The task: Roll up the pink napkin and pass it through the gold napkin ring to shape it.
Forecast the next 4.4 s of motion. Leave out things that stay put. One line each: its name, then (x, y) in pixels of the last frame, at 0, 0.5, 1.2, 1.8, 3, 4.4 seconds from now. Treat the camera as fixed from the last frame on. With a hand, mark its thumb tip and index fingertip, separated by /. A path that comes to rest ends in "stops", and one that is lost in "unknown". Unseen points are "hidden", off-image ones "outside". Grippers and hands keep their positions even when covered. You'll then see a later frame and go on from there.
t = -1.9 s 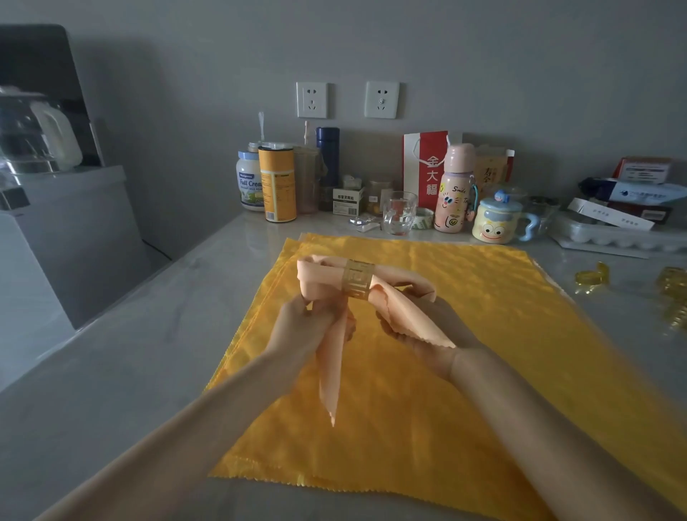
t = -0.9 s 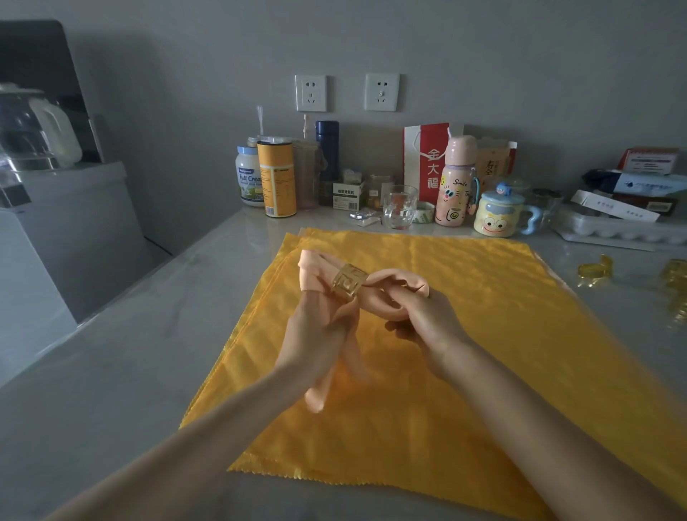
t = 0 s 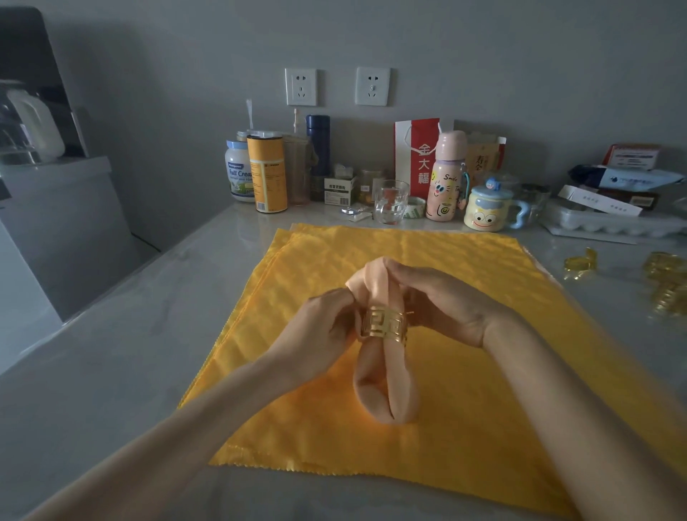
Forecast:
pink napkin with gold ring: (383, 328) (404, 308) (389, 343) (346, 293) (327, 283) (338, 308)
left hand: (340, 319)/(357, 323) (375, 321)/(380, 310) (400, 353)/(361, 349) (348, 279)/(348, 305) (337, 277)/(330, 281) (333, 277)/(337, 289)
right hand: (386, 264)/(361, 295) (394, 254)/(392, 266) (355, 282)/(359, 302) (368, 295)/(359, 300) (357, 307)/(364, 308) (356, 301)/(350, 307)

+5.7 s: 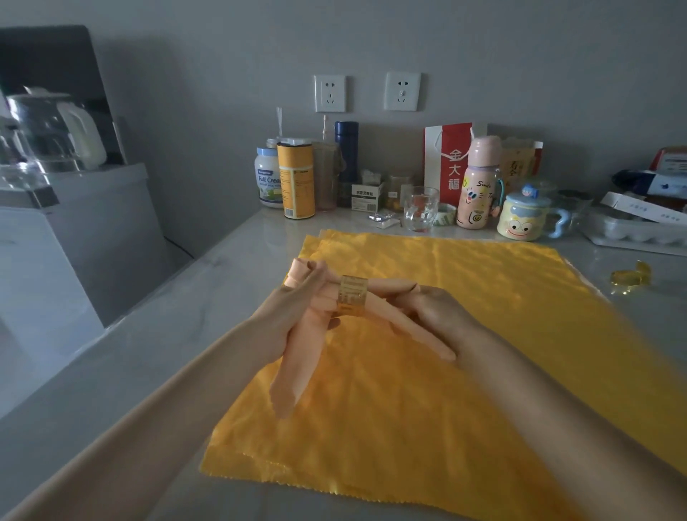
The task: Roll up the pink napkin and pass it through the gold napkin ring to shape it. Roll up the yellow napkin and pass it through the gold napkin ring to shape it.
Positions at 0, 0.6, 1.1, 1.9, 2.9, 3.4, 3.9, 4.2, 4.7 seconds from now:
pink napkin with gold ring: (346, 298) (255, 240) (275, 222) (272, 228) stops
yellow satin napkin: (432, 349) (432, 349) (432, 349) (432, 349) (405, 335) (378, 342) (371, 351) (364, 354) (378, 353)
left hand: (332, 261)/(337, 290) (264, 233)/(241, 244) (278, 222)/(253, 215) (434, 331)/(411, 288) unknown
right hand: (390, 301)/(380, 306) (264, 236)/(305, 232) (292, 217)/(306, 222) (422, 282)/(416, 282) (660, 421)/(571, 387) (538, 399)/(534, 411) (478, 319)/(485, 310) (436, 468)/(426, 393) (519, 401)/(488, 416)

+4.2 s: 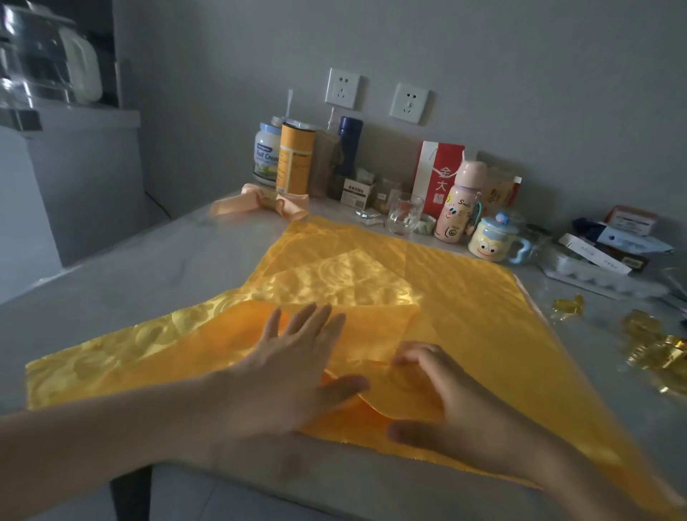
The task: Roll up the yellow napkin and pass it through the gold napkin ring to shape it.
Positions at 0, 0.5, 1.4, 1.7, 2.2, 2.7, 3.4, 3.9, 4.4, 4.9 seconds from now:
yellow satin napkin: (327, 338) (340, 341) (350, 330) (351, 330) (349, 327) (353, 313) (369, 321) (365, 314) (345, 313) (337, 318)
left hand: (372, 383)/(349, 309) (268, 383)/(312, 340) (330, 330)/(328, 292) (330, 328)/(328, 293) (322, 319)/(323, 285) (357, 332)/(367, 303) (373, 362)/(363, 314) (363, 351)/(360, 307) (190, 343)/(156, 300) (267, 263)/(249, 247)
right hand: (381, 418)/(383, 360) (458, 379)/(431, 388) (386, 286)/(403, 252) (361, 297)/(370, 277) (357, 293)/(367, 275) (361, 327)/(354, 305) (503, 374)/(516, 345) (382, 330)/(360, 306) (350, 335)/(344, 310) (375, 282)/(370, 281)

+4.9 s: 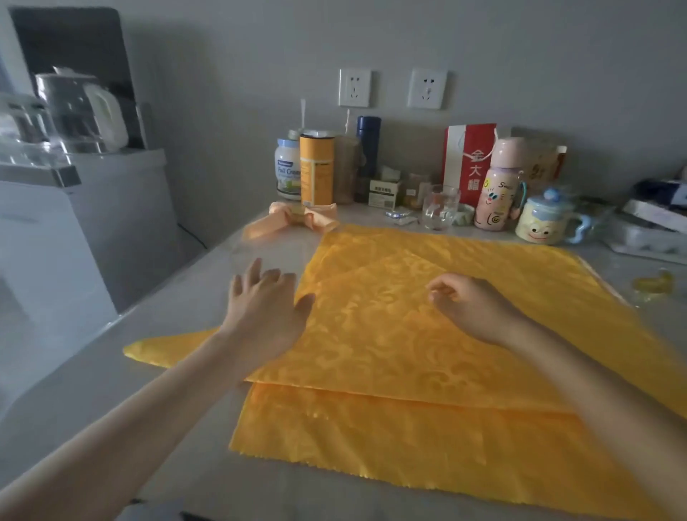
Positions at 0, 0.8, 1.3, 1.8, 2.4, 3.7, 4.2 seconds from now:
yellow satin napkin: (392, 333) (402, 344) (400, 353) (406, 351) (416, 358) (408, 357) (407, 359)
left hand: (311, 286)/(290, 271) (378, 263)/(369, 269) (377, 256)/(373, 264) (371, 264)/(384, 260) (403, 267)/(401, 267) (406, 267)/(399, 254) (391, 267)/(406, 258)
right hand: (428, 290)/(422, 288) (434, 270)/(445, 280) (437, 263)/(444, 277) (439, 269)/(432, 263) (442, 268)/(429, 270) (419, 277)/(419, 269) (432, 281)/(421, 273)

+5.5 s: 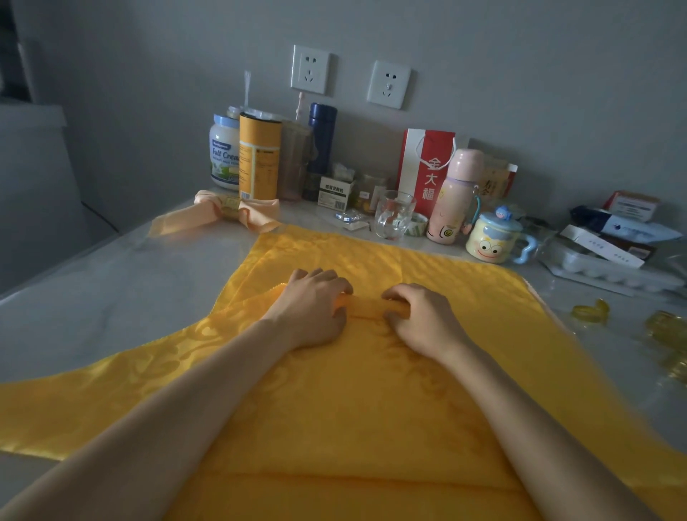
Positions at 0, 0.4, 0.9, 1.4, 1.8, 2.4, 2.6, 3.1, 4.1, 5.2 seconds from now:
yellow satin napkin: (354, 392) (355, 394) (349, 395) (340, 394) (355, 409) (348, 403) (356, 404) (367, 403) (364, 403) (370, 421)
left hand: (350, 302)/(357, 280) (347, 298)/(351, 284) (355, 308)/(354, 284) (337, 316)/(349, 296) (350, 321)/(340, 326) (344, 328)/(345, 303) (334, 332)/(344, 306) (334, 340)/(344, 315) (347, 345)/(349, 313) (363, 370)/(360, 338)
right hand: (383, 312)/(378, 295) (391, 312)/(386, 303) (363, 312)/(352, 294) (377, 314)/(370, 303) (402, 338)/(389, 324) (373, 339)/(375, 311) (400, 340)/(398, 319) (413, 354)/(409, 344) (407, 358)/(403, 325) (395, 369)/(404, 381)

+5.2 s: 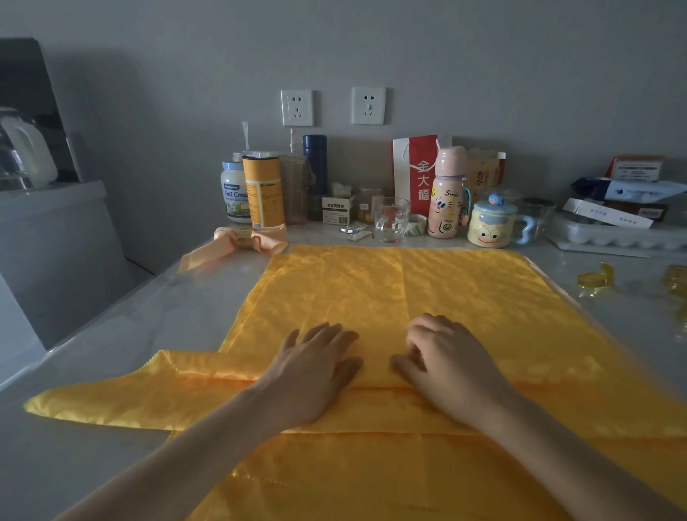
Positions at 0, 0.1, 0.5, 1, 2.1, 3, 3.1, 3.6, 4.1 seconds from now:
yellow satin napkin: (374, 395) (369, 396) (378, 396) (376, 387) (362, 402) (394, 401) (396, 399) (406, 413) (307, 448)
left hand: (362, 352)/(361, 328) (357, 353)/(360, 325) (350, 354)/(358, 324) (342, 359)/(346, 340) (356, 382)/(366, 369) (366, 396)/(349, 349) (368, 394)/(355, 341) (390, 393)/(408, 394) (405, 419)/(391, 410)
right hand: (387, 346)/(399, 357) (375, 355)/(368, 324) (403, 363)/(399, 328) (413, 362)/(405, 349) (369, 379)/(361, 342) (551, 380)/(553, 345) (581, 377)/(584, 349) (546, 440)/(540, 424) (300, 517)/outside

